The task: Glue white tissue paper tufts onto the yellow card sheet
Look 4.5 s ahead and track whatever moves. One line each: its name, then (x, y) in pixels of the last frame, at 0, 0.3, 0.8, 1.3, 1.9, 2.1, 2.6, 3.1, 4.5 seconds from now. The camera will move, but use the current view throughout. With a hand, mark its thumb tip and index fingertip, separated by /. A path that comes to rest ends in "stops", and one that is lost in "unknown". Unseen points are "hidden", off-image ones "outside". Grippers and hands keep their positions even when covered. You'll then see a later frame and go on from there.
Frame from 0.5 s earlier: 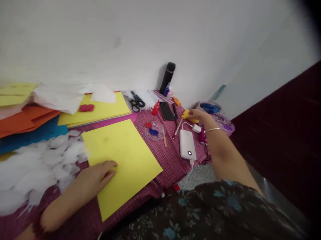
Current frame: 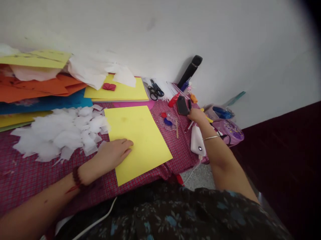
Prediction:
thin black pen: (191, 113) (192, 114) (173, 110) (172, 108) (169, 108) stops
light wooden pencil: (177, 129) (177, 129) (177, 129) (177, 129) (177, 129) (177, 129) (177, 129) (177, 134) (169, 140)
right hand: (188, 115)/(190, 115) (195, 107)/(195, 107) (173, 104)/(174, 104) (172, 115)/(171, 105) (173, 111)/(171, 110) (171, 109)/(169, 108) (178, 133)/(179, 133) (177, 141)/(177, 140) (163, 142)/(164, 141)

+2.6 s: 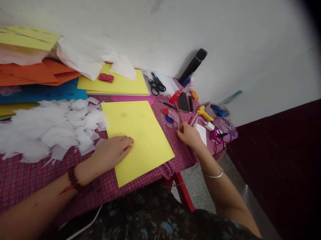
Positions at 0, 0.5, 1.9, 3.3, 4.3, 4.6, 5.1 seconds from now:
light wooden pencil: (179, 125) (178, 131) (171, 138) (156, 122) (154, 121) (160, 114) (139, 92)
small white tissue piece: hidden hidden hidden hidden (119, 100) (119, 104) (120, 109)
left hand: (130, 146)/(131, 145) (130, 146)/(131, 146) (132, 148)/(130, 151) (117, 140)/(115, 145) (116, 100)/(115, 104) (118, 106)/(117, 113) (117, 111)/(119, 114)
right hand: (179, 131)/(181, 130) (178, 139)/(179, 137) (166, 140)/(166, 139) (153, 115)/(153, 122) (154, 114)/(152, 120) (157, 110)/(155, 112) (132, 86)/(132, 93)

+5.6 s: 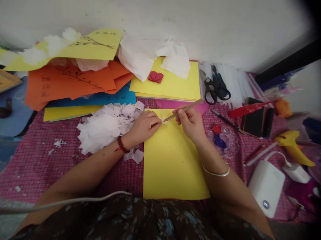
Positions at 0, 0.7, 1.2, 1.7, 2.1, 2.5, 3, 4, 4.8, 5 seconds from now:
light wooden pencil: (183, 110) (183, 109) (183, 109) (181, 109) (186, 108) (180, 110) (179, 110) (183, 109) (192, 107) (197, 106)
small white tissue piece: hidden hidden hidden hidden hidden hidden (143, 104) (157, 120) (165, 119) (167, 122)
left hand: (160, 123)/(161, 125) (158, 119)/(159, 122) (157, 119)/(159, 122) (158, 120)/(161, 122) (155, 121)/(161, 122) (149, 116)/(152, 116) (143, 103)/(139, 109) (148, 118)/(150, 123) (159, 117)/(160, 122) (164, 120)/(163, 124)
right hand: (178, 109)/(173, 113) (179, 106)/(175, 112) (179, 105)/(177, 111) (176, 106)/(174, 111) (181, 103)/(178, 110) (176, 107)/(174, 111) (175, 107)/(174, 111) (179, 107)/(176, 110) (189, 101)/(184, 107) (193, 100)/(188, 106)

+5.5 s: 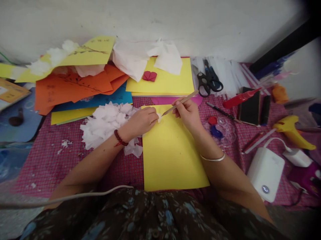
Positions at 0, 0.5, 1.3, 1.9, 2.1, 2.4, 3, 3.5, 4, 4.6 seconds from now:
light wooden pencil: (180, 103) (188, 99) (175, 105) (179, 104) (177, 104) stops
left hand: (157, 118)/(155, 122) (157, 117)/(157, 121) (157, 119)/(156, 122) (154, 115)/(155, 118) (154, 115)/(155, 119) (154, 114)/(156, 117) (154, 116)/(159, 117) (154, 115)/(156, 117) (132, 101)/(136, 101) (122, 109)/(128, 106)
right hand: (174, 99)/(174, 105) (184, 94)/(180, 100) (169, 105)/(167, 108) (175, 99)/(175, 105) (171, 100)/(172, 105) (169, 101)/(169, 105) (169, 101)/(169, 105) (167, 102)/(168, 107) (170, 103)/(170, 106) (170, 103)/(170, 106)

